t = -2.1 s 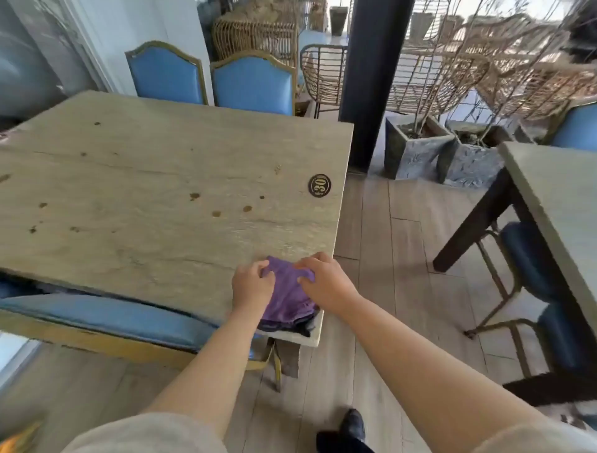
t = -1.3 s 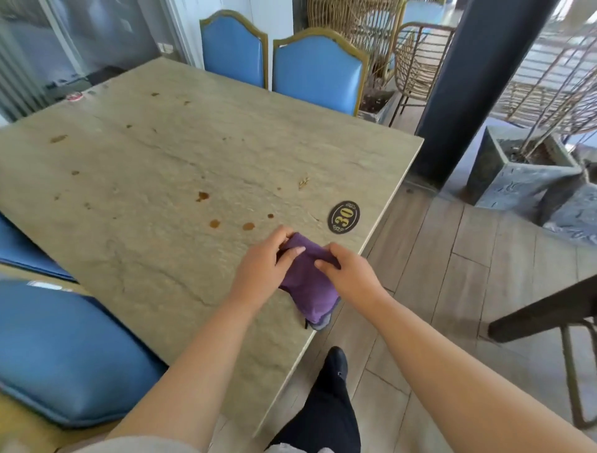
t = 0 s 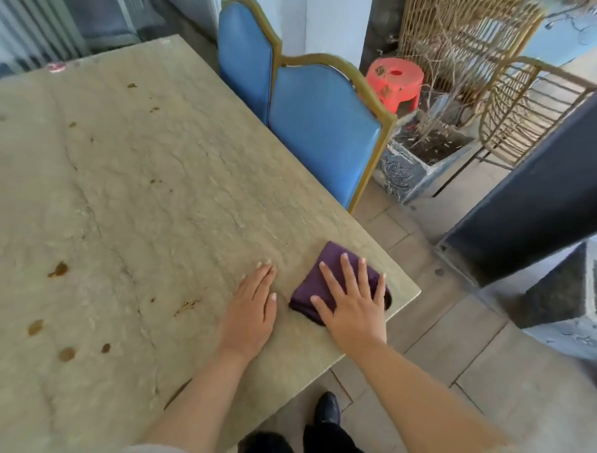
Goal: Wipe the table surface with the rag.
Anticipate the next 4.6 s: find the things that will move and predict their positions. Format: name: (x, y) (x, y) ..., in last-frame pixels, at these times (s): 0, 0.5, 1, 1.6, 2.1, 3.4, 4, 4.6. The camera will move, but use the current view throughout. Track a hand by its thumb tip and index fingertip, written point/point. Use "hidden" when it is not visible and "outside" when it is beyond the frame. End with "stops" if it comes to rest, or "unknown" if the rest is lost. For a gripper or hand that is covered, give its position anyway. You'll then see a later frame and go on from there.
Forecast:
purple rag with black trim: (340, 285) (308, 274) (230, 283) (183, 291) (207, 337) (251, 202) (182, 190) (217, 225)
left hand: (272, 293)/(274, 268) (260, 289)/(255, 266) (175, 325)/(165, 305) (162, 343)/(144, 320) (157, 347)/(147, 323) (195, 252)/(174, 232) (198, 254)/(173, 236) (194, 254)/(169, 237)
right hand: (315, 296)/(325, 262) (299, 286)/(282, 263) (220, 294)/(200, 270) (174, 297)/(150, 276) (201, 356)/(174, 334) (231, 201)/(239, 179) (164, 196)/(158, 179) (205, 240)/(190, 226)

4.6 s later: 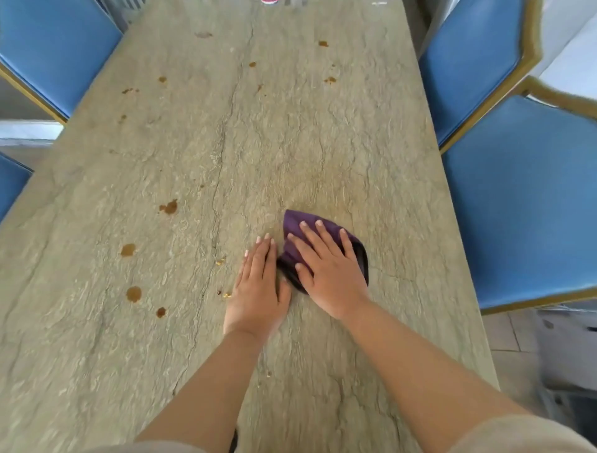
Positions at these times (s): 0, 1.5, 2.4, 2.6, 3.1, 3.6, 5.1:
purple rag with black trim: (322, 253) (425, 264) (433, 341) (435, 340) (433, 312) (378, 249) (389, 164)
left hand: (282, 273)/(270, 238) (378, 305)/(362, 262) (396, 309)/(387, 278) (483, 371)/(455, 323) (470, 317)/(448, 279) (410, 236)/(380, 217) (409, 157)/(384, 143)
right hand: (301, 263)/(296, 236) (406, 278)/(395, 245) (454, 316)/(438, 291) (474, 305)/(451, 280) (481, 274)/(449, 260) (440, 224)/(412, 207) (362, 125)/(344, 125)

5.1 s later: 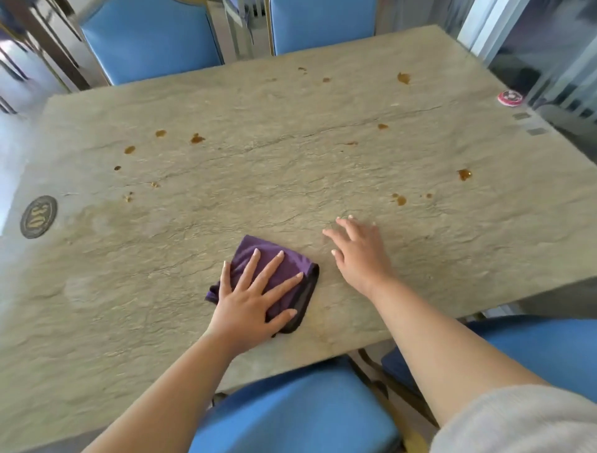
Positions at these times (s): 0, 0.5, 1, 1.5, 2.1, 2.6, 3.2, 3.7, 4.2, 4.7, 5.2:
purple rag with black trim: (266, 282) (307, 250) (293, 294) (321, 290) (380, 185) (422, 202) (438, 196) (482, 207) (493, 171) (459, 146) (518, 171)
left hand: (294, 308)/(298, 271) (338, 265)/(336, 233) (250, 244)/(251, 232) (287, 233)/(263, 227) (320, 235)/(300, 214) (369, 224)/(352, 207) (399, 223)/(378, 202) (419, 214)/(405, 200) (460, 200)/(434, 179) (460, 198)/(426, 179) (453, 200)/(438, 194)
right hand: (335, 247)/(327, 229) (352, 234)/(340, 216) (270, 317)/(257, 277) (308, 309)/(283, 281) (368, 187)/(363, 167) (406, 218)/(395, 193) (422, 206)/(412, 183) (468, 220)/(455, 194) (474, 178)/(475, 156) (440, 148)/(440, 130) (498, 181)/(496, 159)

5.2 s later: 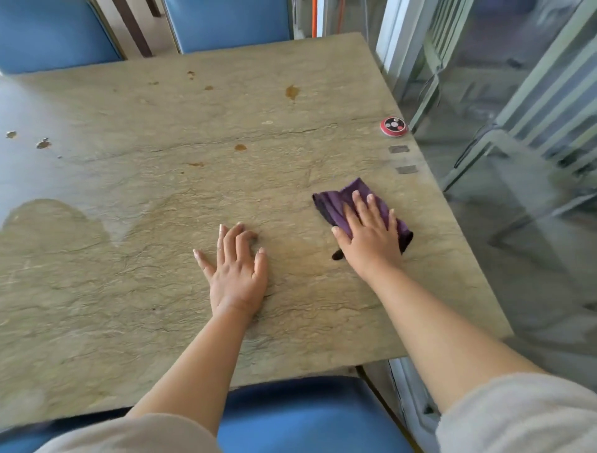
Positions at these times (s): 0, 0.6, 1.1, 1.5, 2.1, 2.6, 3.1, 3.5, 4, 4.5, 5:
purple rag with black trim: (362, 219) (342, 225) (377, 270) (437, 284) (410, 309) (320, 296) (306, 287) (153, 332) (67, 277) (31, 268) (11, 326)
left hand: (258, 248)/(257, 237) (388, 231)/(363, 195) (405, 305)/(413, 266) (471, 314)/(483, 279) (441, 340)/(457, 303) (345, 315)/(351, 275) (214, 314)/(207, 280) (106, 298)/(112, 275) (12, 286)/(13, 256) outside outside
right hand: (335, 227)/(345, 201) (437, 258)/(430, 238) (470, 274)/(465, 238) (506, 319)/(507, 279) (480, 325)/(481, 286) (394, 305)/(391, 270) (271, 314)/(281, 266) (137, 374)/(123, 325) (32, 307)/(45, 263) (2, 295)/(7, 258) outside

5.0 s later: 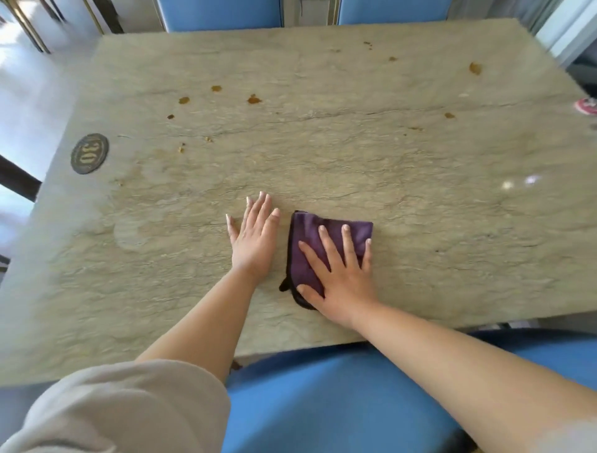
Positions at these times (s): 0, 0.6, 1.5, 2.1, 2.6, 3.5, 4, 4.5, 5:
purple rag with black trim: (329, 258) (208, 209) (192, 248) (265, 294) (152, 314) (58, 242) (140, 171) (163, 176) (125, 187)
left hand: (276, 210)/(271, 194) (143, 215)/(150, 194) (129, 224)/(158, 204) (161, 253)/(173, 218) (163, 257)/(181, 224) (103, 165)/(123, 158) (133, 137)/(160, 120) (129, 127)/(162, 114) (124, 116)/(149, 119)
right hand: (301, 281)/(305, 238) (179, 223)/(188, 191) (162, 262)/(185, 234) (237, 284)/(271, 270) (131, 324)/(164, 295) (41, 219)/(73, 235) (132, 151)/(162, 162) (152, 176)/(172, 167) (112, 185)/(137, 186)

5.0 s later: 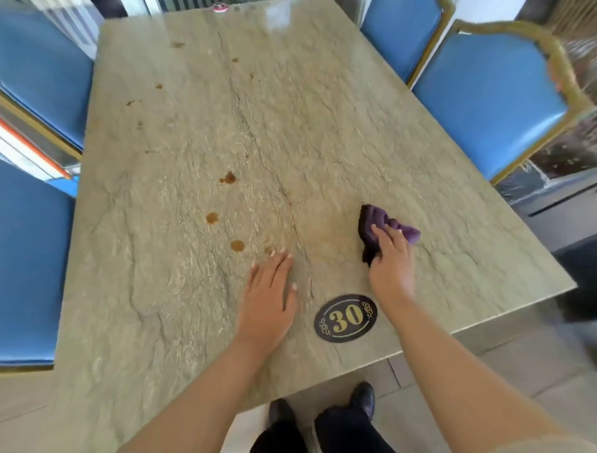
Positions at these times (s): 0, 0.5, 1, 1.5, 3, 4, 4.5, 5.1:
purple rag with black trim: (384, 234) (316, 274) (331, 264) (334, 266) (192, 310) (112, 379) (175, 321) (150, 314)
left hand: (293, 282)/(289, 254) (302, 266)/(300, 236) (360, 281)/(365, 253) (363, 279)/(374, 257) (213, 336)/(237, 308) (142, 326)/(152, 333) (159, 252)/(182, 226) (169, 243)/(190, 219)
right hand: (383, 254)/(378, 225) (385, 270)/(368, 250) (400, 279)/(394, 252) (398, 280)/(393, 252) (252, 371)/(269, 337) (147, 393)/(178, 361) (154, 288)/(192, 285) (122, 309)/(159, 291)

